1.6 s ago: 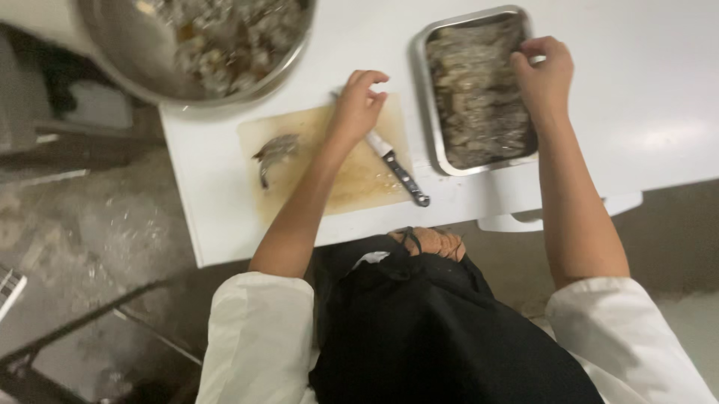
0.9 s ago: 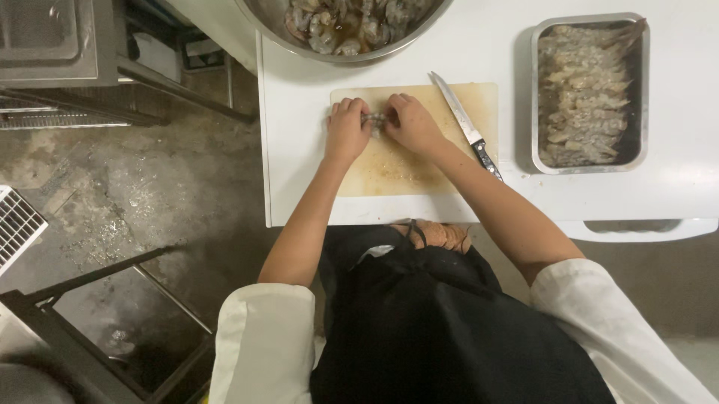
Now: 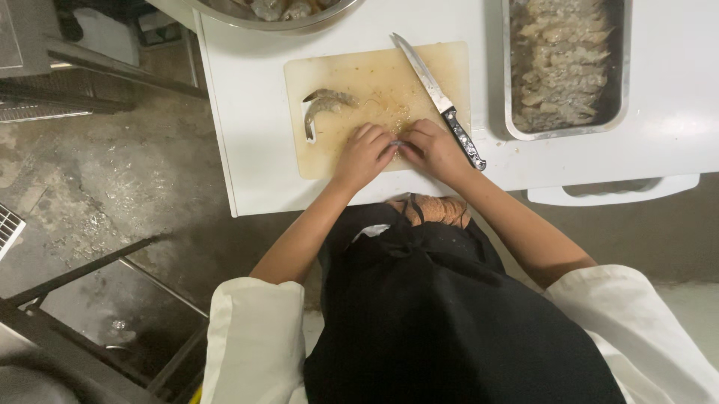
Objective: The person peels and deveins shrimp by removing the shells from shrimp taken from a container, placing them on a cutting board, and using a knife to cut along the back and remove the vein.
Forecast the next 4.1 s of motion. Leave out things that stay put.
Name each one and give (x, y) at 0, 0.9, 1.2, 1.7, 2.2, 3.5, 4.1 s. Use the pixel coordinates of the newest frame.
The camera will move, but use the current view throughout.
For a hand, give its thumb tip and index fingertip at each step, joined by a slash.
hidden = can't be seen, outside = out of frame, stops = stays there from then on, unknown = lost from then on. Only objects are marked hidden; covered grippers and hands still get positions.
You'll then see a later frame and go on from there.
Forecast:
left hand: (394, 150)/(392, 141) (400, 147)/(397, 141) (390, 152)/(383, 133) (390, 152)/(387, 144) (380, 155)/(379, 143) (387, 152)/(384, 146) (397, 148)/(394, 142)

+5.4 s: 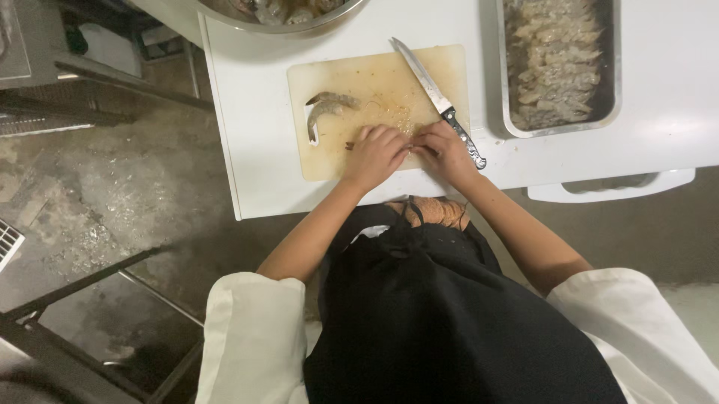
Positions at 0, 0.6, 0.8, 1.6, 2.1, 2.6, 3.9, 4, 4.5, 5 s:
raw gray shrimp: (404, 144) (415, 138) (472, 121) (558, 26) hidden hidden hidden hidden hidden hidden
raw gray shrimp: (333, 99) (333, 99) (333, 99) (333, 99) (354, 101) (393, 105) (413, 138) stops
left hand: (407, 153)/(404, 143) (416, 159)/(406, 123) (468, 135)/(471, 119) (505, 39)/(512, 23) (336, 100)/(341, 86) (383, 110)/(380, 100) (411, 143)/(409, 136) (411, 145)/(409, 137) (411, 149)/(408, 133) (411, 146)/(409, 140)
right hand: (415, 151)/(415, 143) (418, 149)/(419, 141) (496, 119)/(495, 117) (601, 31)/(605, 20) (484, 50)/(485, 51) (405, 109)/(410, 107) (419, 145)/(419, 133) (419, 146)/(420, 134) (423, 150)/(421, 131) (418, 147)/(418, 136)

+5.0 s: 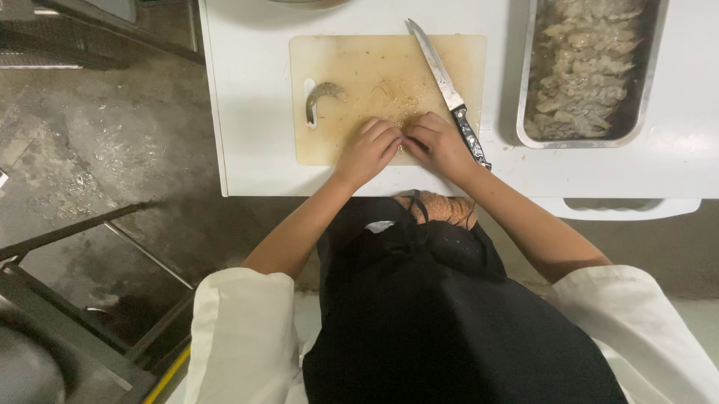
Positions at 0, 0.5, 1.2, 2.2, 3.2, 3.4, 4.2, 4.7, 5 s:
raw gray shrimp: (402, 139) (403, 139) (400, 141) (405, 141) (387, 137) (385, 138) (397, 139) stops
left hand: (399, 143)/(397, 136) (399, 145)/(397, 139) (396, 144)/(395, 138) (401, 149)/(399, 137) (383, 142)/(380, 135) (382, 143)/(380, 137) (392, 144)/(390, 138) (400, 144)/(399, 136) (399, 147)/(398, 129)
right hand: (406, 145)/(407, 134) (407, 147)/(406, 137) (403, 147)/(401, 139) (410, 153)/(412, 134) (389, 150)/(389, 134) (391, 145)/(391, 135) (399, 145)/(399, 137) (407, 146)/(408, 138) (406, 147)/(407, 141)

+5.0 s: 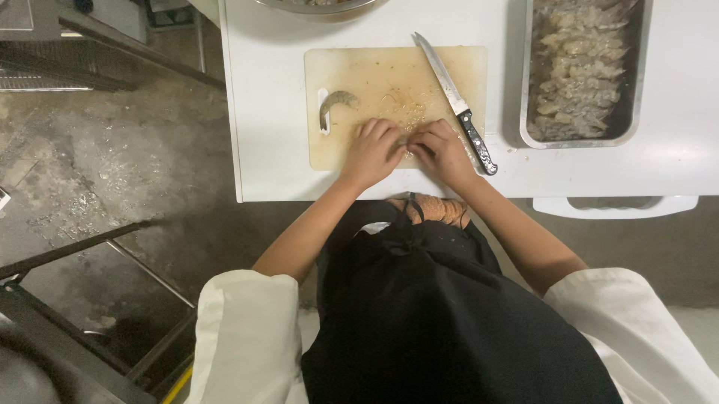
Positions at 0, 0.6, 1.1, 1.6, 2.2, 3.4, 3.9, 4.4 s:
raw gray shrimp: (404, 141) (402, 140) (430, 121) (520, 112) (560, 119) hidden hidden hidden
raw gray shrimp: (331, 99) (331, 99) (331, 99) (331, 99) (331, 99) (389, 126) (399, 131) (401, 127)
left hand: (403, 150)/(401, 133) (389, 145)/(391, 134) (419, 146)/(417, 121) (498, 126)/(502, 102) (547, 124)/(554, 111) (389, 140)/(385, 121) (394, 138)/(393, 127) (398, 135)/(398, 126)
right hand: (409, 150)/(410, 145) (416, 153)/(417, 126) (439, 129)/(444, 125) (550, 115)/(555, 108) (575, 125)/(581, 118) (406, 137)/(403, 119) (402, 141)/(402, 125) (402, 138)/(403, 126)

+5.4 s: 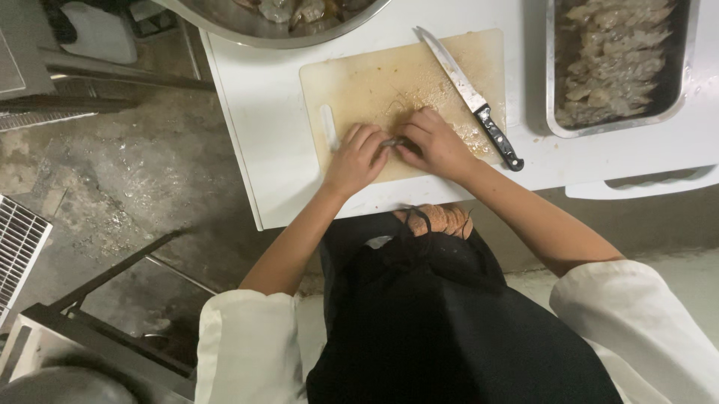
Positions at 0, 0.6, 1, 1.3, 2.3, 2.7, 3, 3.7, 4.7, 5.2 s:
raw gray shrimp: (391, 143) (381, 148) (380, 149) (380, 154) (384, 165) (384, 168) (384, 171) (389, 170) (380, 176) (393, 179)
left hand: (387, 152)/(384, 140) (385, 151)/(381, 138) (384, 148)/(381, 140) (385, 146)/(382, 138) (390, 147)/(388, 140) (393, 148)/(391, 142) (393, 148)/(389, 141) (399, 151)/(395, 142) (392, 150)/(388, 144) (371, 168)/(370, 151)
right hand: (400, 150)/(401, 136) (393, 154)/(394, 142) (390, 149)/(391, 139) (393, 149)/(392, 139) (400, 148)/(398, 138) (401, 151)/(400, 141) (399, 153)/(398, 141) (405, 150)/(405, 141) (400, 156)/(398, 147) (407, 162)/(409, 154)

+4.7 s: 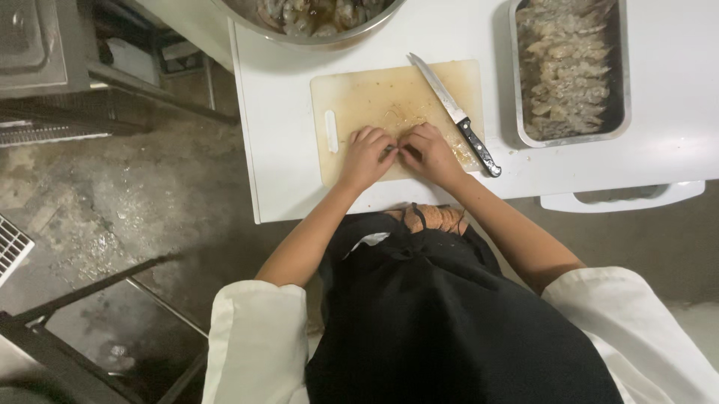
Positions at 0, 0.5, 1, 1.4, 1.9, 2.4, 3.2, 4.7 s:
raw gray shrimp: (392, 149) (390, 155) (447, 129) (552, 40) (550, 23) hidden hidden hidden
handful of raw shrimp: hidden hidden hidden hidden hidden hidden (316, 19) (366, 79)
left hand: (395, 152)/(392, 146) (375, 167)/(376, 151) (436, 147)/(435, 114) (524, 49)/(524, 36) (530, 26)/(533, 18) outside (326, 37)/outside (352, 90)/(368, 51)
right hand: (402, 155)/(402, 146) (409, 161)/(411, 153) (456, 133)/(458, 131) (589, 28)/(608, 15) (562, 29)/(566, 19) (502, 120)/(500, 113) (500, 136)/(501, 131) (474, 116)/(478, 105)

